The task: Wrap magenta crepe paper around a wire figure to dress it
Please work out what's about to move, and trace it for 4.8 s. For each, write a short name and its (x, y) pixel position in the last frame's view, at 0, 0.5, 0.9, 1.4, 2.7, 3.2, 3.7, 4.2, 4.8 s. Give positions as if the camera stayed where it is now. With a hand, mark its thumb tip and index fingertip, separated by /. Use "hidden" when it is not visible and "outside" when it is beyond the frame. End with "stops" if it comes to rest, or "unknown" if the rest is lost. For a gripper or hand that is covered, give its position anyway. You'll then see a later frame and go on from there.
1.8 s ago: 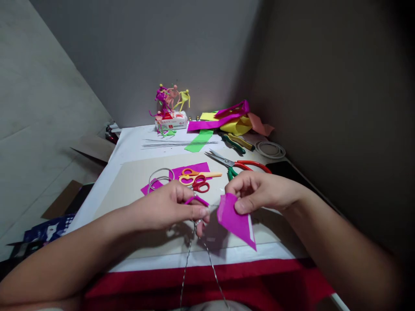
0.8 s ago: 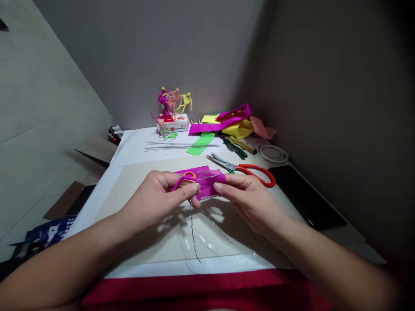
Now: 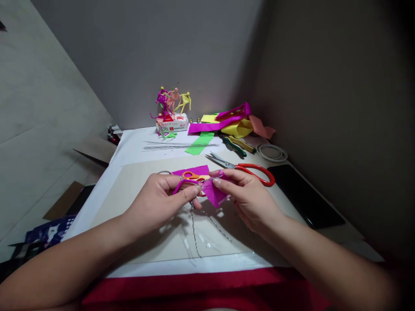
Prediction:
twisted wire stick figure: (192, 196) (193, 196) (194, 197) (194, 196) (192, 196) (194, 205) (190, 206) (190, 204) (187, 205)
small magenta crepe paper piece with white tape strip: (215, 190) (211, 185) (210, 187) (212, 188) (216, 191) (219, 202) (210, 204) (210, 213) (213, 213)
left hand: (202, 188)/(201, 203) (203, 188)/(202, 201) (202, 189)/(202, 202) (203, 190)/(202, 202) (200, 190)/(202, 203) (204, 198)/(203, 213) (205, 200)/(200, 216) (202, 203)/(202, 212) (206, 199)/(205, 211)
right hand: (214, 180)/(212, 173) (216, 179)/(208, 171) (215, 179)/(208, 171) (216, 179)/(208, 172) (218, 184)/(209, 176) (211, 193)/(208, 187) (209, 196)/(206, 189) (214, 200)/(205, 196) (222, 201)/(204, 205)

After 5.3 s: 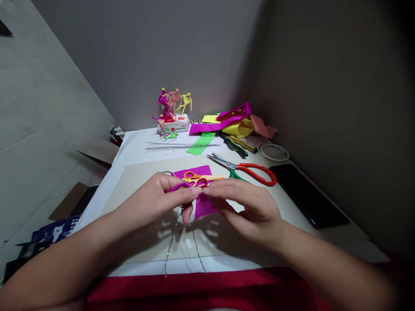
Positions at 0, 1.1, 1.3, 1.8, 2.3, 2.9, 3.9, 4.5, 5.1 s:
twisted wire stick figure: (184, 201) (175, 194) (179, 197) (183, 199) (184, 200) (186, 201) (188, 206) (187, 210) (180, 199)
small magenta crepe paper piece with white tape strip: (206, 204) (200, 197) (204, 201) (208, 207) (207, 207) (218, 212) (218, 192) (212, 209) (210, 208)
left hand: (202, 191)/(191, 222) (195, 184)/(182, 204) (201, 188)/(188, 207) (204, 198)/(203, 203) (200, 186)/(185, 215) (201, 182)/(187, 218) (206, 205)/(212, 170) (207, 212)/(207, 220) (197, 188)/(186, 208)
right hand: (220, 202)/(203, 194) (232, 195)/(225, 194) (221, 185)/(215, 185) (213, 192)/(206, 190) (219, 186)/(208, 183) (219, 210)/(207, 198) (209, 198)/(210, 193) (209, 193)/(206, 186) (229, 195)/(217, 180)

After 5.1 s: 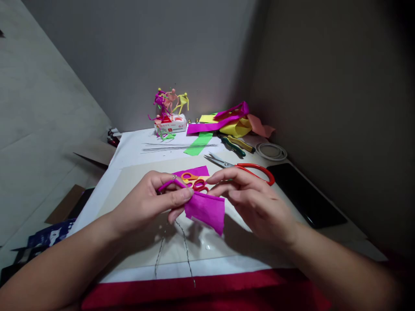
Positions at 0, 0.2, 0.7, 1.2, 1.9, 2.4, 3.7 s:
twisted wire stick figure: (175, 202) (177, 198) (182, 206) (185, 210) (186, 212) (190, 225) (165, 199)
small magenta crepe paper piece with white tape strip: (206, 211) (205, 203) (214, 220) (223, 214) (217, 199) (210, 211) (197, 193)
left hand: (193, 191)/(182, 212) (194, 188)/(185, 208) (201, 199)/(191, 217) (195, 210)/(207, 212) (200, 212)/(208, 175) (204, 225)/(231, 209) (188, 197)/(190, 198)
right hand: (225, 197)/(213, 182) (217, 207)/(204, 183) (213, 221)/(205, 202) (218, 208)/(210, 205) (210, 200)/(207, 200) (204, 217)/(205, 214) (295, 200)/(300, 184)

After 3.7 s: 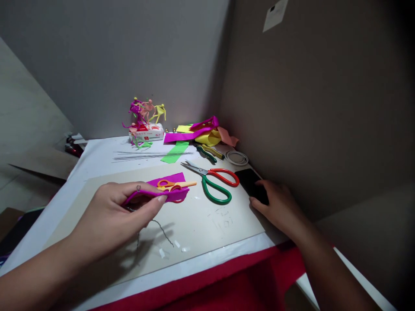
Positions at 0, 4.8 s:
right hand: (254, 196)/(257, 183) (279, 195)/(273, 186)

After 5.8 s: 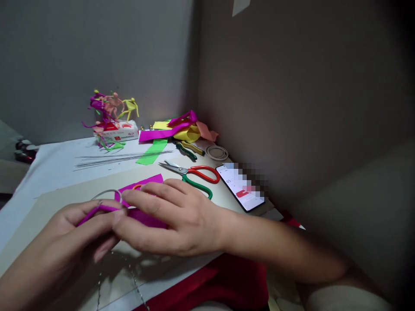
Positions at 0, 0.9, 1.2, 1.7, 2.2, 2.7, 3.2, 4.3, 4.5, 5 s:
twisted wire stick figure: (107, 229) (122, 233) (125, 237) (131, 235) (137, 233) (136, 241) (129, 255) (116, 230) (120, 235) (125, 235)
small magenta crepe paper piece with white tape strip: (145, 218) (138, 233) (141, 237) (166, 214) (167, 209) (162, 219) (165, 238) (152, 220) (153, 226) (151, 226)
left hand: (129, 220)/(122, 220) (140, 220)/(140, 224) (145, 222)/(146, 223) (151, 229)/(158, 224) (154, 227)/(163, 225) (154, 234)/(160, 189) (149, 239)/(149, 254) (136, 204)/(125, 242) (141, 209)/(126, 251) (144, 212)/(128, 252)
right hand: (140, 236)/(117, 228) (146, 242)/(145, 238) (151, 240)/(152, 243) (165, 214)/(158, 216) (155, 211)/(159, 206) (151, 229)/(159, 216) (144, 230)/(143, 230) (167, 219)/(141, 203) (155, 227)/(141, 214) (161, 222)/(148, 224)

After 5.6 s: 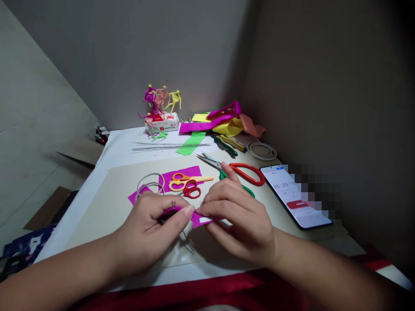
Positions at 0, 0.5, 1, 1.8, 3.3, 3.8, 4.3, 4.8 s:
twisted wire stick figure: (176, 221) (176, 221) (177, 221) (180, 222) (172, 217) (173, 212) (176, 214) (178, 215)
small magenta crepe paper piece with white tape strip: (203, 219) (202, 219) (202, 219) (208, 208) (201, 210) (202, 206) (197, 206) (207, 204)
left hand: (191, 208)/(185, 232) (190, 212)/(190, 228) (191, 210)/(191, 227) (193, 219)/(203, 214) (193, 206)/(195, 218) (188, 192)/(181, 220) (193, 198)/(190, 222) (193, 211)/(199, 211)
right hand: (210, 216)/(200, 219) (211, 218)/(201, 219) (210, 217)/(201, 219) (198, 205)/(199, 204) (201, 204)/(202, 196) (204, 218)/(199, 194) (204, 208)/(199, 206) (200, 204)/(203, 208)

